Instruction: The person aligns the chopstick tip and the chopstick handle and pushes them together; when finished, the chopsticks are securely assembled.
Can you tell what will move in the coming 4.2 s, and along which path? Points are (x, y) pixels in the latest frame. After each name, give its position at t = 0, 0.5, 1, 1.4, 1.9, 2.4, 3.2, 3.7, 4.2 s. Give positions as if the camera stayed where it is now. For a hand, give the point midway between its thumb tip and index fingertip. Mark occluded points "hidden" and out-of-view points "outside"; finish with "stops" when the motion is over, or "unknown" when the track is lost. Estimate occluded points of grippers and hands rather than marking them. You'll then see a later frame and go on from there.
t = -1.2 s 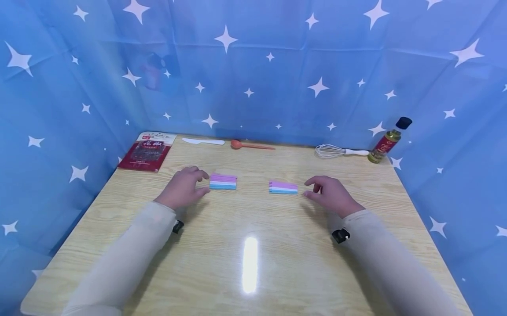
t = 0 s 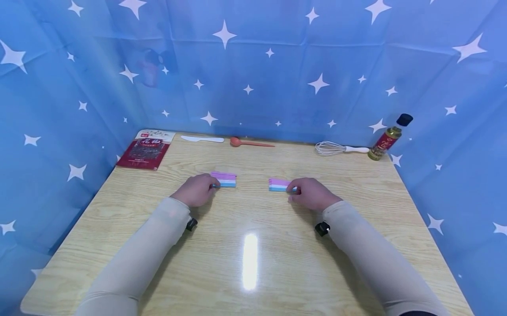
blue chopstick handle: (224, 186) (225, 189) (224, 192) (232, 190) (241, 185) stops
blue chopstick tip: (281, 190) (282, 192) (281, 194) (282, 191) (274, 188) (267, 189) stops
left hand: (224, 187) (224, 190) (223, 192) (233, 189) (241, 185) stops
right hand: (295, 196) (295, 195) (296, 196) (296, 196) (287, 190) (283, 192) stops

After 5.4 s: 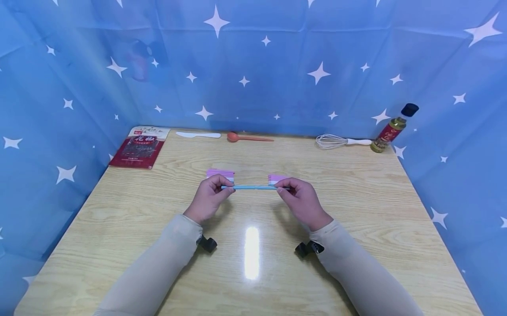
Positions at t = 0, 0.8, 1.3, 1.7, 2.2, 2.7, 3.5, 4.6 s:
blue chopstick handle: (238, 188) (238, 187) (238, 186) (238, 186) (236, 183) (210, 167) (189, 170) (191, 172)
blue chopstick tip: (266, 188) (266, 188) (266, 187) (266, 187) (265, 185) (237, 159) (215, 161) (215, 162)
left hand: (239, 188) (239, 187) (238, 186) (239, 188) (235, 184) (207, 170) (190, 172) (215, 182)
right hand: (283, 189) (284, 188) (286, 187) (285, 188) (286, 184) (296, 182) (299, 188) (296, 189)

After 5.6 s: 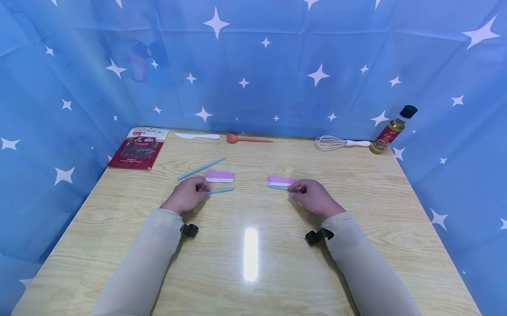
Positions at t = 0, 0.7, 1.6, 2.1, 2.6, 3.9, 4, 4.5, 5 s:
blue chopstick handle: (220, 190) (220, 193) (234, 187) (235, 189) (236, 188) (230, 184) (224, 180) (191, 165) (183, 166)
blue chopstick tip: (280, 188) (280, 195) (266, 188) (264, 190) (265, 190) (259, 184) (254, 180) (220, 157) (210, 157)
left hand: (216, 193) (214, 195) (229, 188) (231, 189) (233, 189) (226, 184) (220, 181) (187, 168) (180, 169)
right hand: (296, 193) (299, 198) (285, 190) (285, 191) (284, 191) (288, 184) (291, 182) (297, 182) (296, 187)

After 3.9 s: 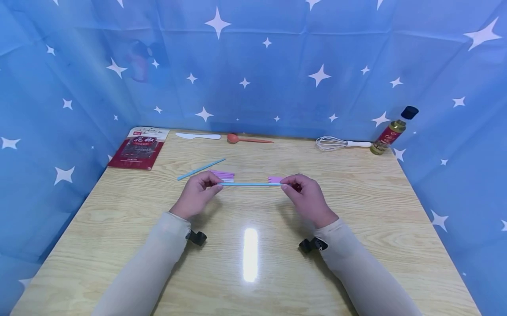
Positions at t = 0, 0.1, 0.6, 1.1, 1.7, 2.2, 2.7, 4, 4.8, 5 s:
blue chopstick handle: (231, 184) (226, 181) (192, 165) (183, 166) (186, 171) (189, 172) stops
blue chopstick tip: (260, 184) (255, 181) (221, 157) (211, 158) (212, 161) stops
white chopstick handle: (222, 181) (222, 181) (222, 181) (222, 181) (222, 181) (222, 181) (222, 181) (223, 188) (230, 183) (234, 183)
white chopstick tip: (280, 185) (280, 185) (280, 185) (280, 185) (280, 185) (280, 185) (280, 185) (280, 196) (278, 194) (274, 187)
left hand: (227, 185) (221, 181) (188, 168) (180, 169) (182, 172) (183, 174) (200, 173) (221, 190) (230, 186) (233, 185)
right hand: (288, 185) (292, 183) (298, 183) (297, 188) (295, 188) (293, 190) (293, 191) (295, 197) (293, 196) (289, 190)

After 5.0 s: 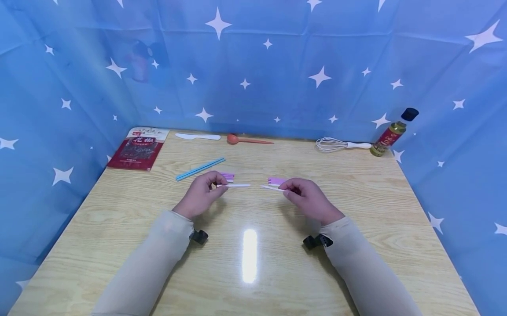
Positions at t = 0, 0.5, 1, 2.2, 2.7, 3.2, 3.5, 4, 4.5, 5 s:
white chopstick tip: (274, 188) (268, 189) (268, 190) (268, 191) (269, 186) (270, 188) (270, 188) (270, 188) (269, 186) (262, 175)
left hand: (233, 186) (237, 187) (238, 189) (240, 191) (238, 185) (240, 190) (239, 189) (240, 189) (238, 186) (225, 177)
right hand: (289, 191) (285, 191) (285, 190) (285, 190) (287, 187) (289, 189) (289, 189) (288, 190) (287, 187) (294, 181)

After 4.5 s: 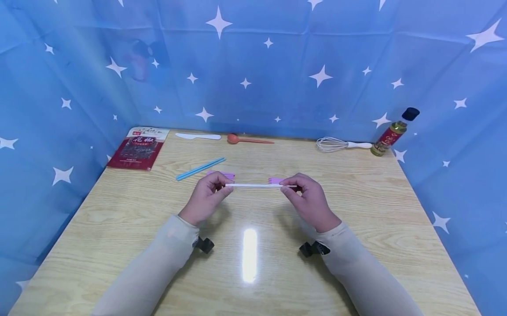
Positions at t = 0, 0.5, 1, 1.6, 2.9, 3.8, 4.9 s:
white chopstick handle: (240, 185) (230, 176) (195, 162) (186, 165) (188, 171) stops
white chopstick tip: (269, 186) (262, 174) (223, 156) (212, 158) stops
white chopstick handle: hidden hidden (221, 180) (221, 180) (221, 180) (220, 185) (240, 182)
white chopstick tip: hidden hidden (279, 185) (279, 185) (279, 185) (282, 198) (276, 184)
left hand: (238, 186) (225, 177) (191, 164) (182, 167) (219, 183) (215, 191) (233, 182)
right hand: (288, 186) (295, 181) (291, 191) (290, 193) (290, 193) (293, 200) (289, 187)

